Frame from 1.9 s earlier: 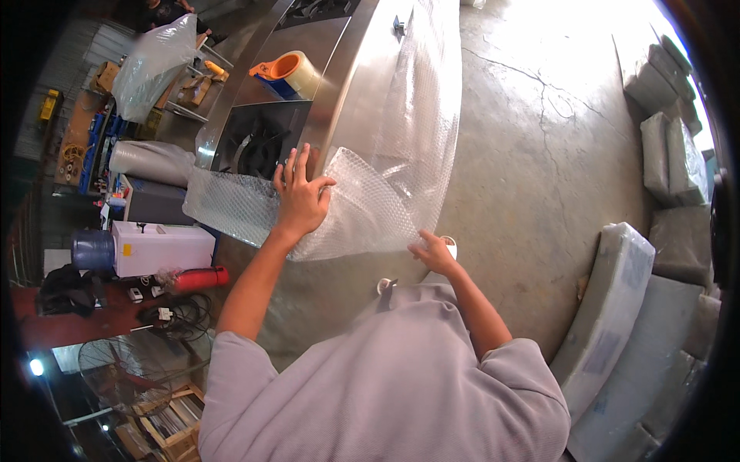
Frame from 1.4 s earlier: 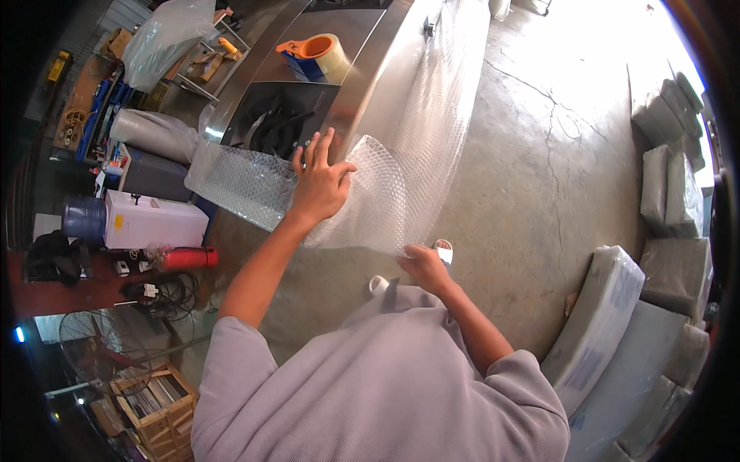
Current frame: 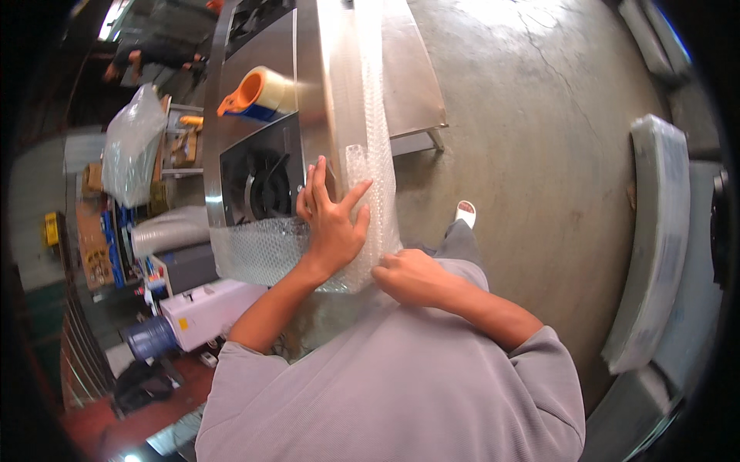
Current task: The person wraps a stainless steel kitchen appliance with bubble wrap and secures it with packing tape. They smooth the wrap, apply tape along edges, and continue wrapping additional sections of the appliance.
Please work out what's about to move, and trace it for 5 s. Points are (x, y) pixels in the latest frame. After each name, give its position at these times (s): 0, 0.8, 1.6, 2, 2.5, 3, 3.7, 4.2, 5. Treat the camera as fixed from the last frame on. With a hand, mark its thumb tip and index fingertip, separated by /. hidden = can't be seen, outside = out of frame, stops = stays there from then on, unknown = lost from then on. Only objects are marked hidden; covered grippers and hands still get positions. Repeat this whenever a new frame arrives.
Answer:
clear bubble wrap sheet: (368, 173) (362, 175) (353, 150) (346, 101) (355, 145) (366, 196) (369, 198) (368, 219) (363, 242)
orange and blue tape dispenser: (259, 95) (259, 95) (259, 95) (259, 93) (284, 64) (450, 248) (423, 245) (437, 266) (419, 313)
left hand: (361, 209)/(368, 186) (357, 294)/(379, 261) (373, 289)/(373, 269) (388, 283)/(378, 273) (388, 281)/(376, 274) (378, 288)/(369, 286) (379, 289)/(371, 290) (379, 299)/(374, 293) (339, 303)/(359, 285)
right hand: (386, 283)/(389, 277) (376, 294)/(379, 290) (355, 219)/(354, 214) (261, 127)/(233, 119) (287, 102)/(275, 61) (464, 233)/(450, 238) (430, 227)/(422, 237) (442, 238)/(430, 257) (437, 287)/(420, 298)

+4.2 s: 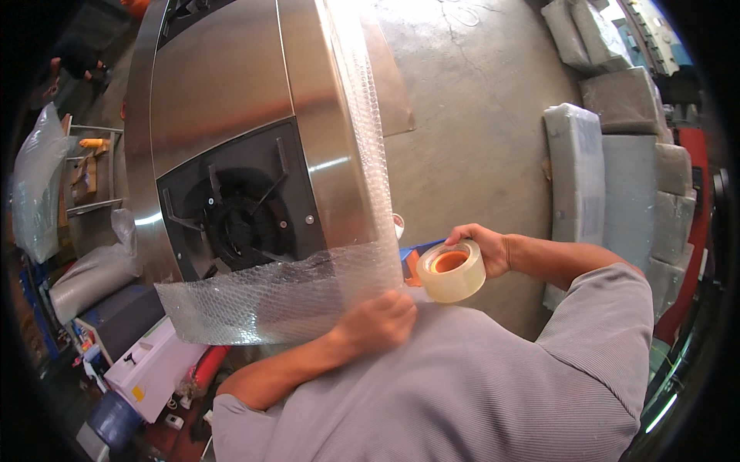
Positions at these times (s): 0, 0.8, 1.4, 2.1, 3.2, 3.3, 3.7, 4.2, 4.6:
clear bubble wrap sheet: (370, 237) (380, 264) (291, 327) (345, 256) (382, 244) (388, 218) (378, 185) (378, 179) (371, 279)
orange and blue tape dispenser: (445, 269) (468, 317) (353, 372) (397, 366) (436, 249) (436, 249) (418, 247) (408, 249) (451, 285)
left hand: (408, 316)/(399, 313) (368, 335)/(394, 310) (372, 311)/(411, 276) (365, 339)/(399, 285) (359, 212)/(389, 217) (353, 219)/(376, 221) (355, 241)/(374, 226) (374, 280)/(382, 226) (356, 256)/(379, 229)
right hand: (449, 243)/(436, 262) (486, 289)/(462, 303) (372, 353)/(363, 351) (389, 327)/(395, 348) (453, 229)/(443, 238) (452, 229)/(441, 238) (431, 226)/(417, 234) (418, 227)/(406, 239) (462, 257)/(457, 274)

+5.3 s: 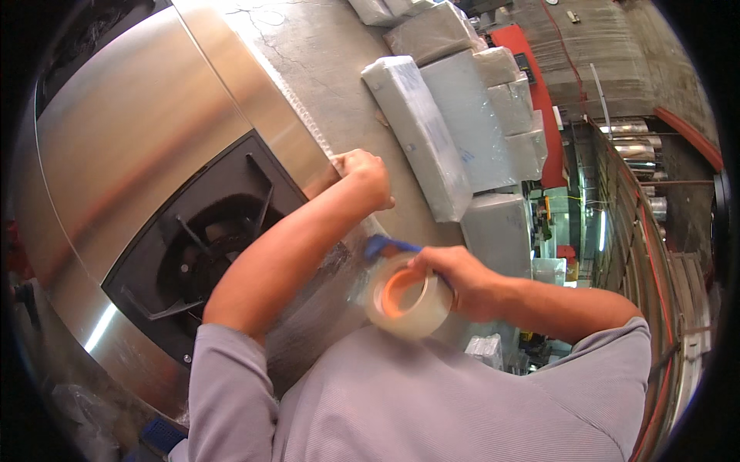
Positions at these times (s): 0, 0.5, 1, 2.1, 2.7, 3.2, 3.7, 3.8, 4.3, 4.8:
clear bubble wrap sheet: (341, 271) (334, 311) (323, 288) (124, 206) (124, 206) (124, 206) (124, 206) hidden hidden outside
orange and blue tape dispenser: (405, 291) (412, 324) (474, 240) (412, 181) (360, 65) outside hidden hidden hidden hidden
left hand: (399, 210)/(364, 189) (388, 275)/(369, 229) (361, 277)/(373, 223) (517, 153)/(504, 147) outside outside unknown
right hand: (411, 264)/(402, 270) (409, 294)/(413, 309) (484, 228)/(442, 216) (417, 170)/(412, 173) (378, 111)/(376, 116) (318, 1)/(319, 4) unknown

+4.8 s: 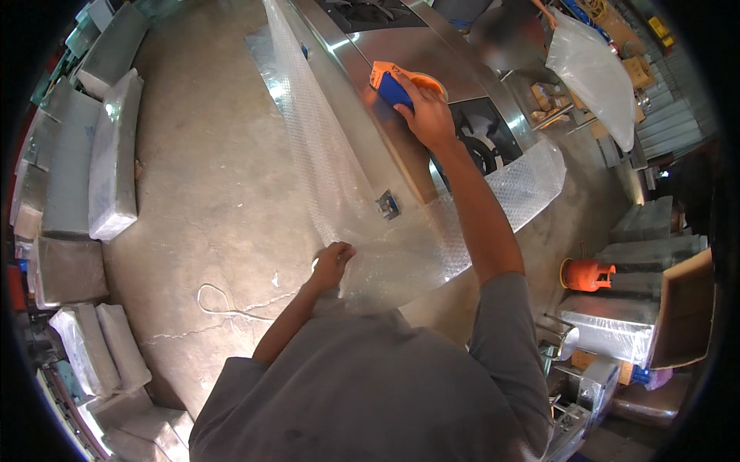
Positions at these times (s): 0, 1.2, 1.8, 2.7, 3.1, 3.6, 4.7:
clear bubble wrap sheet: (353, 208) (364, 227) (350, 233) (352, 230) (346, 213) (350, 190) (360, 179)
left hand: (353, 252)/(349, 249) (366, 274)/(339, 228) (366, 334)/(356, 309) (364, 333)/(348, 313) (341, 270)/(335, 262) (349, 205)/(328, 198) (377, 260)/(370, 267)
right hand: (397, 107)/(400, 74) (443, 227)/(440, 214) (371, 234)/(369, 231) (377, 282)/(389, 267) (361, 248)/(359, 236) (410, 259)/(413, 247) (407, 262)/(410, 241)

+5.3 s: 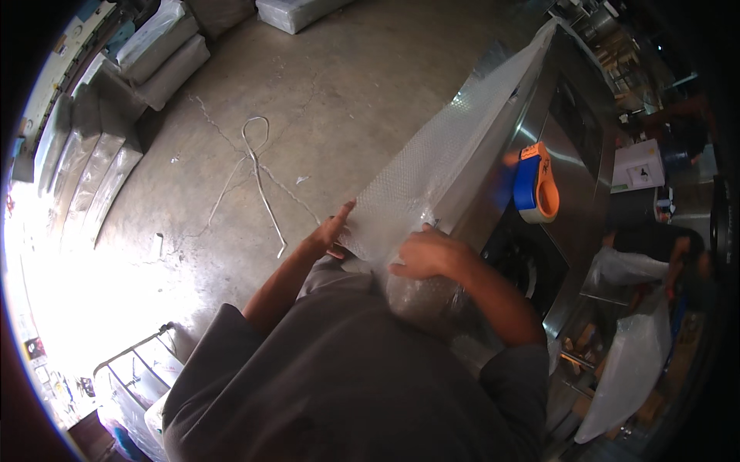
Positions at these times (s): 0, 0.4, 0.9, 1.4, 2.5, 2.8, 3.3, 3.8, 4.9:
clear bubble wrap sheet: (422, 185) (424, 180) (428, 181) (425, 180) (429, 185) (433, 181) (455, 164) (447, 177) (416, 183)
left hand: (352, 202)/(351, 221) (355, 219)/(354, 220) (365, 249)/(355, 252) (357, 249)/(359, 245) (364, 267)/(357, 272) (370, 279)/(365, 278) (368, 272)/(366, 270) (394, 249)/(384, 240) (350, 224)/(355, 231)
right hand: (392, 269)/(415, 265) (388, 273)/(415, 267) (389, 270)/(417, 266) (391, 265)/(416, 264) (402, 263)/(422, 260) (405, 268)/(409, 259) (405, 238)/(400, 236) (421, 254)/(422, 254) (391, 239)/(394, 224)

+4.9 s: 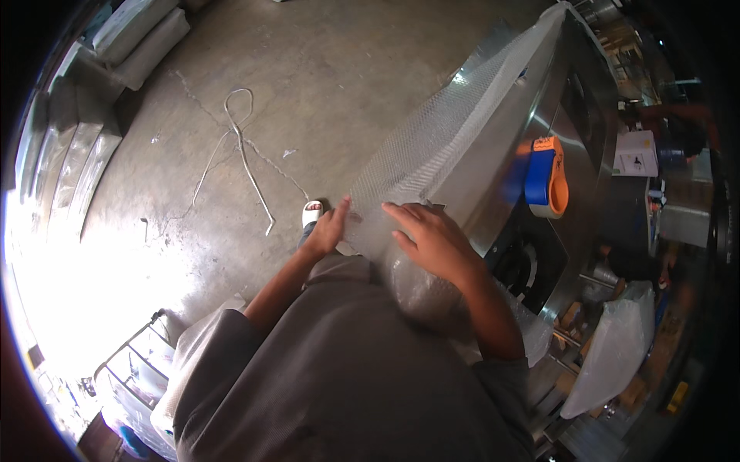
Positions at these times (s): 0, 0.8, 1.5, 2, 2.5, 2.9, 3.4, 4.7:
clear bubble wrap sheet: (422, 167) (385, 186) (410, 195) (426, 173) (430, 178) (448, 184) (458, 179) (400, 202)
left hand: (348, 208)/(352, 214) (332, 202)/(332, 195) (351, 260)/(351, 254) (361, 251)/(367, 245) (343, 239)/(345, 238) (348, 265)/(354, 259) (364, 286)/(375, 279) (348, 239)/(356, 235)
right hand: (399, 232)/(402, 215) (350, 303)/(346, 295) (351, 310)/(353, 295) (347, 242)/(372, 235) (392, 244)/(415, 251) (399, 244)/(419, 252) (393, 247)/(409, 240) (375, 260)/(385, 226)

